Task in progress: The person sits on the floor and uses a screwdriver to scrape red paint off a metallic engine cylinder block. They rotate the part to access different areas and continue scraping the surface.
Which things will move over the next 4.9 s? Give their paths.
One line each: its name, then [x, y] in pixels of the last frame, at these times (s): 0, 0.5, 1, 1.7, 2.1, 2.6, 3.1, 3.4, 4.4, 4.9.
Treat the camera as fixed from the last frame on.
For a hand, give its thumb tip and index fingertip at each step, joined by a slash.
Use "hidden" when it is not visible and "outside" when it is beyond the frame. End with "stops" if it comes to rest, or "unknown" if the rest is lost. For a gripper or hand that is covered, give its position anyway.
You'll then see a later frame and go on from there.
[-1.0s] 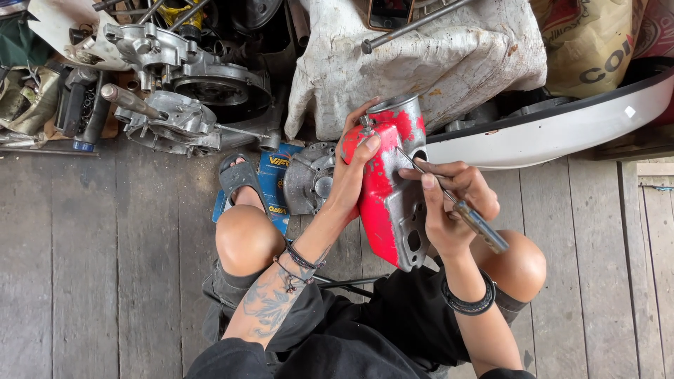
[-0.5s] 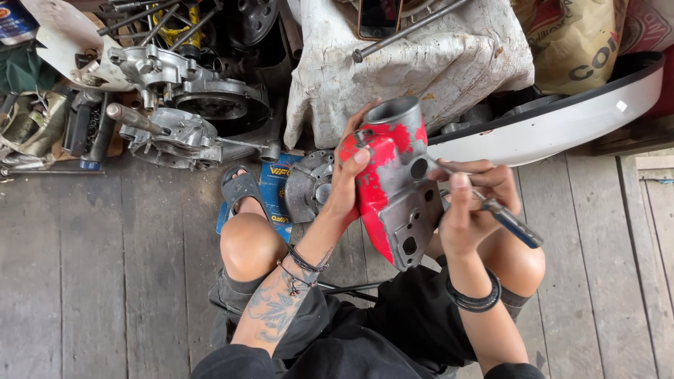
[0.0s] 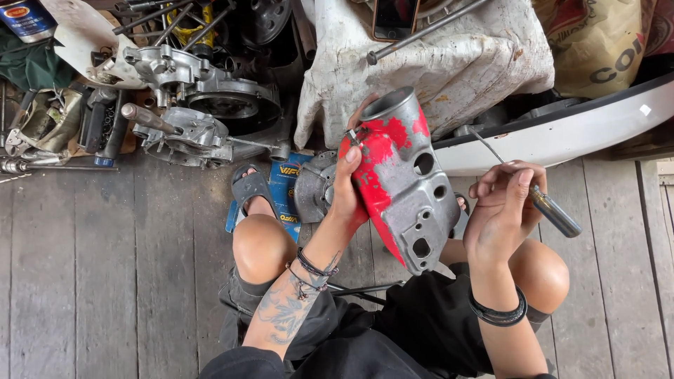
red-painted metal engine part: [402, 177] [404, 177] [412, 177] [428, 179] [439, 177] [429, 173] [422, 177] [423, 174] [414, 184] [411, 184]
screwdriver with translucent handle: [534, 194] [493, 186] [502, 190] [518, 190] [532, 186] [525, 187] [517, 190] [517, 183] [471, 259] [471, 252]
left hand: [358, 146]/[375, 96] [357, 144]/[374, 119] [370, 144]/[375, 131] [424, 190]/[386, 103] [432, 195]/[398, 109] [401, 153]/[393, 127] [357, 136]/[366, 154] [359, 133]/[385, 128] [400, 198]/[395, 105] [404, 205]/[395, 107]
right hand: [526, 169]/[509, 174] [481, 164]/[453, 153] [493, 165]/[464, 156] [506, 167]/[481, 157] [523, 168]/[494, 154] [516, 167]/[485, 156] [506, 166]/[479, 156] [512, 164]/[481, 153] [429, 219]/[443, 220] [437, 209]/[452, 227]

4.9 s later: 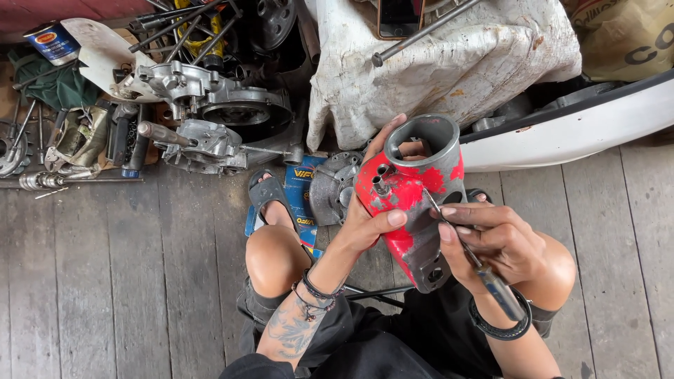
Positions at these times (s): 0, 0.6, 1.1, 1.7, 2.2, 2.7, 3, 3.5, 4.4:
screwdriver with translucent handle: [480, 267] [495, 271] [484, 244] [484, 233] [481, 215] [478, 221] [474, 224] [474, 228] [482, 237]
left hand: [404, 223]/[395, 115] [413, 224]/[414, 126] [420, 197]/[417, 123] [415, 183]/[408, 121] [416, 171]/[408, 121] [417, 172]/[408, 120] [413, 172]/[405, 120] [415, 171]/[407, 122] [401, 163]/[403, 119]
right hand: [443, 222]/[460, 240] [450, 227]/[467, 245] [442, 196]/[461, 220] [439, 191]/[457, 214] [440, 174]/[452, 191] [440, 178]/[451, 197] [436, 179]/[449, 202] [441, 179]/[454, 201] [440, 192]/[458, 212]

